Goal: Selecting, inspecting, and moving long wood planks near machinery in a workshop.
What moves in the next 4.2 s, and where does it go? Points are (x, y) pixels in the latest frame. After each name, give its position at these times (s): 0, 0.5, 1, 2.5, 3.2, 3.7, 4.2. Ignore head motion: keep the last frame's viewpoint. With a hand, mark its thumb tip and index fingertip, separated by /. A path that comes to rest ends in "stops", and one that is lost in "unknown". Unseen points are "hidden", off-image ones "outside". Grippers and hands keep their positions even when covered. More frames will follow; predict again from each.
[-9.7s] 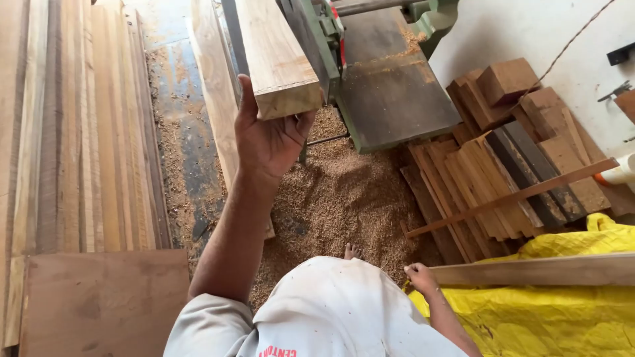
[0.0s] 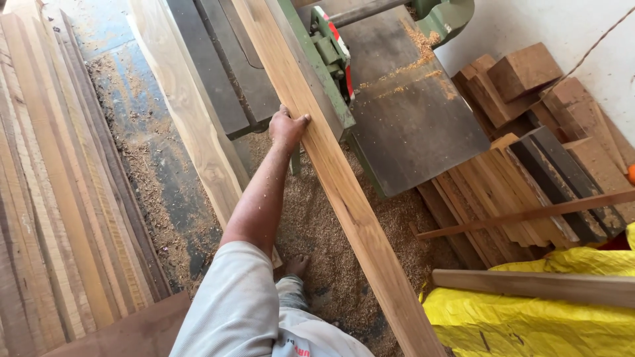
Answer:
long light-brown wood plank: (332, 169) (322, 148) (326, 158) (288, 90) (283, 75) (280, 67) (270, 49)
left hand: (308, 117)/(291, 113) (294, 91)/(280, 85) (319, 149)/(300, 138) (295, 103)/(289, 98) (308, 132)/(299, 127) (301, 117)/(290, 110) (288, 91)/(280, 85)

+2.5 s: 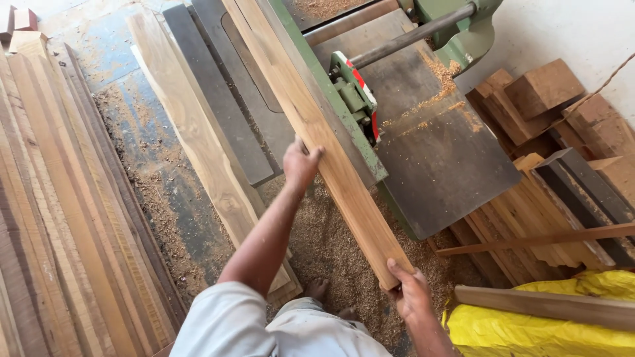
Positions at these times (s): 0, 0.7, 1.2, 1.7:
long light-brown wood plank: (313, 134) (307, 119) (304, 113) (293, 95)
left hand: (321, 148)/(313, 141) (336, 176)/(325, 169) (328, 161)/(314, 153) (313, 136)/(304, 128)
right hand: (391, 260)/(393, 265) (374, 227)/(379, 232) (371, 225)/(364, 236) (354, 194)/(345, 202)

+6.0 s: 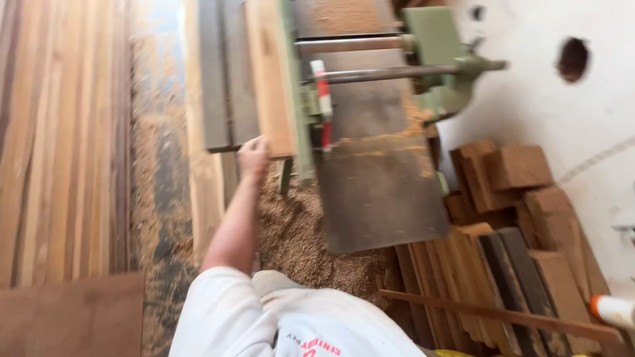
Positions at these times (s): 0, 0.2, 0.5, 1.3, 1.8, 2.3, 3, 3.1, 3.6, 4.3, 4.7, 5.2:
long light-brown wood plank: (270, 74) (274, 76) (263, 78) (263, 81) (259, 69) (261, 71) (261, 80) (262, 81) (260, 73) (260, 57) (225, 36) (230, 33)
long screwdriver with purple handle: hidden hidden (359, 192) (270, 82) (254, 12) (262, 30) (274, 123) (275, 123) (271, 111) (271, 94) (269, 82) (269, 67)
left hand: (263, 138)/(264, 140) (272, 145)/(275, 147) (274, 160)/(268, 148) (275, 159)/(265, 145) (274, 156)/(264, 142) (273, 150)/(262, 136) (270, 138)/(258, 120) (269, 136)/(258, 119) (269, 127)/(258, 110) (266, 115)/(259, 107) (245, 123)/(236, 110) (164, 61)/(217, 70)

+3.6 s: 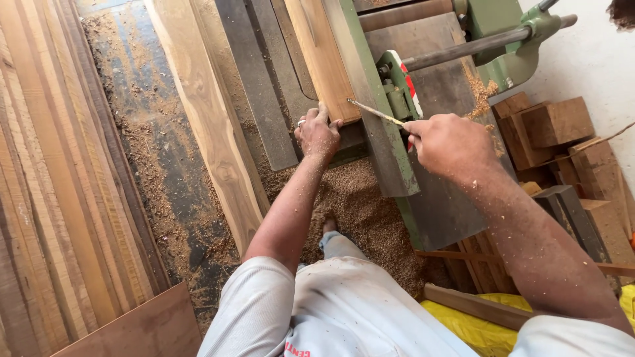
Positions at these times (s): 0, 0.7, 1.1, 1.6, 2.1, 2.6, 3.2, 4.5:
long light-brown wood plank: (320, 58) (319, 38) (324, 31) (319, 22) (313, 10) outside hidden hidden
long screwdriver with purple handle: (388, 117) (385, 96) (382, 83) (368, 60) (363, 46) outside (471, 165) (454, 179)
left hand: (339, 121)/(320, 102) (333, 107)/(321, 98) (312, 121)/(297, 106) (244, 71)/(289, 66) (216, 183)/(230, 177) (244, 293)/(235, 310) (234, 270)/(228, 277) (96, 120)/(148, 97)
right hand: (410, 136)/(410, 128) (417, 118)/(413, 113) (411, 105)/(408, 100) (396, 80)/(408, 74) (399, 62)/(399, 57) outside/(389, 15) (466, 197)/(474, 192) (445, 217)/(473, 200)

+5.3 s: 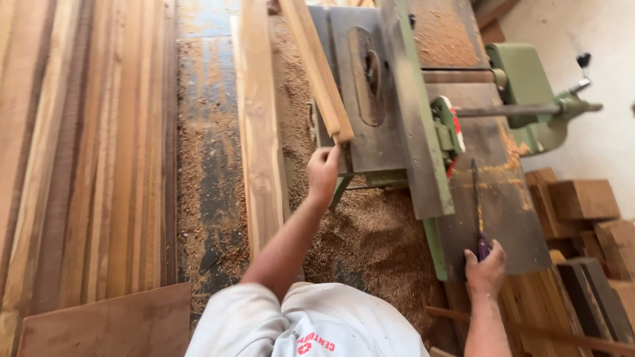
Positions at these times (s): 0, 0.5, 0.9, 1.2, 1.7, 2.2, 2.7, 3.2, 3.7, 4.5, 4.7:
long light-brown wood plank: (314, 64) (340, 93) (338, 96) (337, 131) (349, 176) (370, 193) (434, 194) (431, 201) (436, 225) (375, 197) (363, 205)
left hand: (336, 148)/(339, 154) (360, 166)/(364, 173) (370, 168)/(360, 175) (368, 220)/(356, 221) (361, 306)/(337, 284) (368, 291)/(375, 276) (412, 235)/(446, 216) (401, 240)/(437, 216) (393, 249)/(443, 245) (397, 293)/(371, 279) (376, 302)/(347, 290)
right hand: (467, 251)/(496, 241) (464, 255)/(497, 243) (465, 258)/(496, 243) (465, 259)/(495, 242) (466, 261)/(492, 243) (466, 263)/(492, 245) (464, 259)/(494, 242) (465, 260)/(495, 243) (465, 260)/(497, 243) (472, 271)/(500, 256) (483, 287)/(509, 271)

